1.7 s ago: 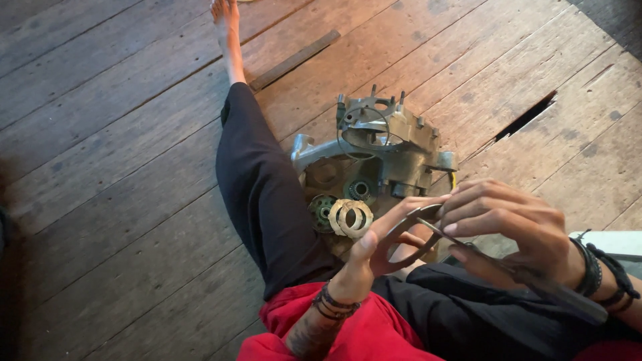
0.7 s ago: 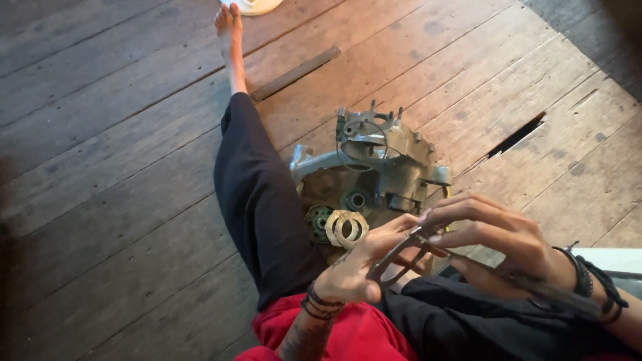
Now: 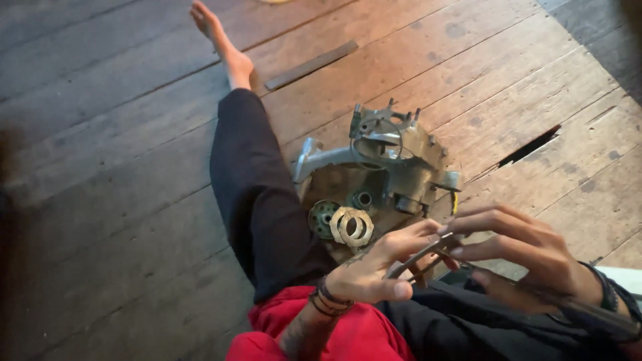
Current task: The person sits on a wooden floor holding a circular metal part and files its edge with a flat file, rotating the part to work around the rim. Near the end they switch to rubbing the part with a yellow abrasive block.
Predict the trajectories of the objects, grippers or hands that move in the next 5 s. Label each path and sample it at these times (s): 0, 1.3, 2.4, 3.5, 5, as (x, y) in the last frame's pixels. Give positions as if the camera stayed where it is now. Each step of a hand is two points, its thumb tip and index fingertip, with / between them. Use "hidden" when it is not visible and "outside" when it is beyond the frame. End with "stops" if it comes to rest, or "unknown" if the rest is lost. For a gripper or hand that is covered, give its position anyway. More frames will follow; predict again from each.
flat metal ring plate: (421, 259) (437, 270) (427, 273) (429, 235) (437, 257)
file with dark blue handle: (537, 294) (531, 285) (551, 320) (546, 263) (557, 303)
left hand: (406, 289)/(455, 262) (423, 303)/(461, 270) (413, 284)/(463, 239) (414, 229)/(435, 206) (439, 267)/(452, 233)
right hand: (473, 280)/(455, 258) (468, 258)/(462, 241) (479, 296)/(479, 288) (474, 249)/(462, 224) (476, 278)/(473, 269)

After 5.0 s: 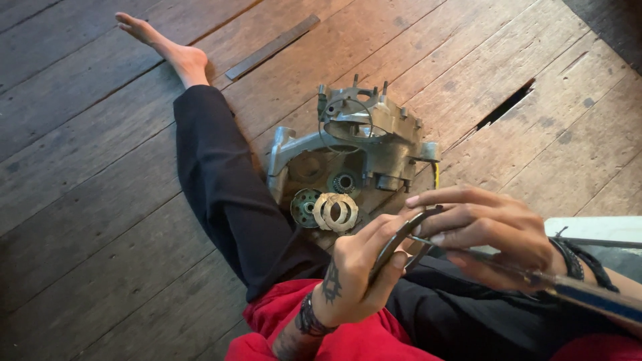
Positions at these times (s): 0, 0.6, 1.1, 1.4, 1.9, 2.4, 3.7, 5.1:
flat metal ring plate: (405, 244) (401, 239) (404, 243) (404, 248) (401, 250) (400, 248) (345, 230) (390, 240)
file with dark blue handle: (527, 277) (500, 274) (527, 280) (532, 277) (525, 289) (507, 284) (479, 247) (484, 321)
left hand: (408, 254)/(418, 218) (399, 248)/(413, 212) (404, 250)/(421, 215) (408, 258)/(424, 213) (410, 256)/(425, 217) (402, 253)/(419, 215) (305, 252)/(327, 191) (322, 249)/(375, 174)
right hand: (447, 259)/(443, 251) (437, 253)/(430, 244) (444, 256)/(429, 242) (448, 254)/(429, 242) (445, 265)/(429, 244) (430, 253)/(420, 239) (420, 241)/(409, 233) (419, 303)/(414, 302)

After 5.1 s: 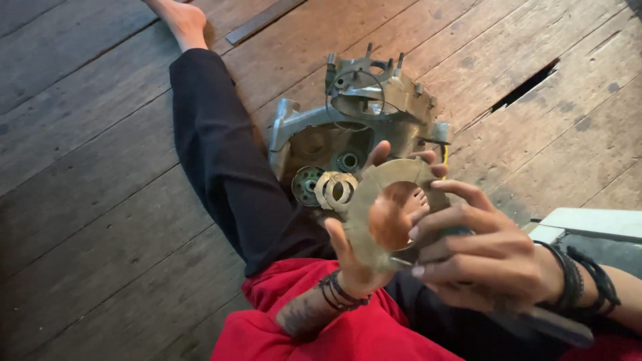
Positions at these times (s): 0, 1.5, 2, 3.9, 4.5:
flat metal ring plate: (398, 215) (387, 216) (386, 217) (408, 236) (399, 233)
file with dark blue handle: (494, 301) (482, 299) (487, 293) (519, 263) (507, 248)
left hand: (327, 222)/(385, 145) (332, 230)/(381, 161) (331, 231)/(383, 162) (363, 239)/(430, 219) (383, 253)/(420, 191)
right hand: (426, 280)/(421, 279) (413, 282)/(407, 277) (416, 278)/(411, 274) (451, 238)/(457, 225) (441, 224)/(450, 211)

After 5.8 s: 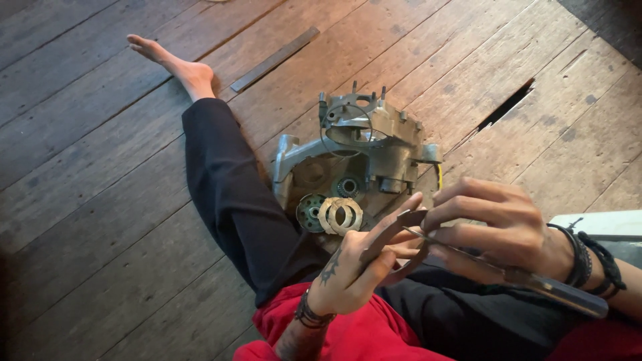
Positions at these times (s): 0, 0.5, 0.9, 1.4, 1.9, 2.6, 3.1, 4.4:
left hand: (390, 257)/(417, 205) (391, 257)/(418, 202) (388, 261)/(413, 200) (387, 271)/(417, 204) (389, 267)/(418, 209) (385, 266)/(415, 218) stops
right hand: (434, 249)/(435, 244) (436, 245)/(456, 248) (432, 245)/(431, 237) (436, 244)/(429, 232) (436, 243)/(431, 238) stops

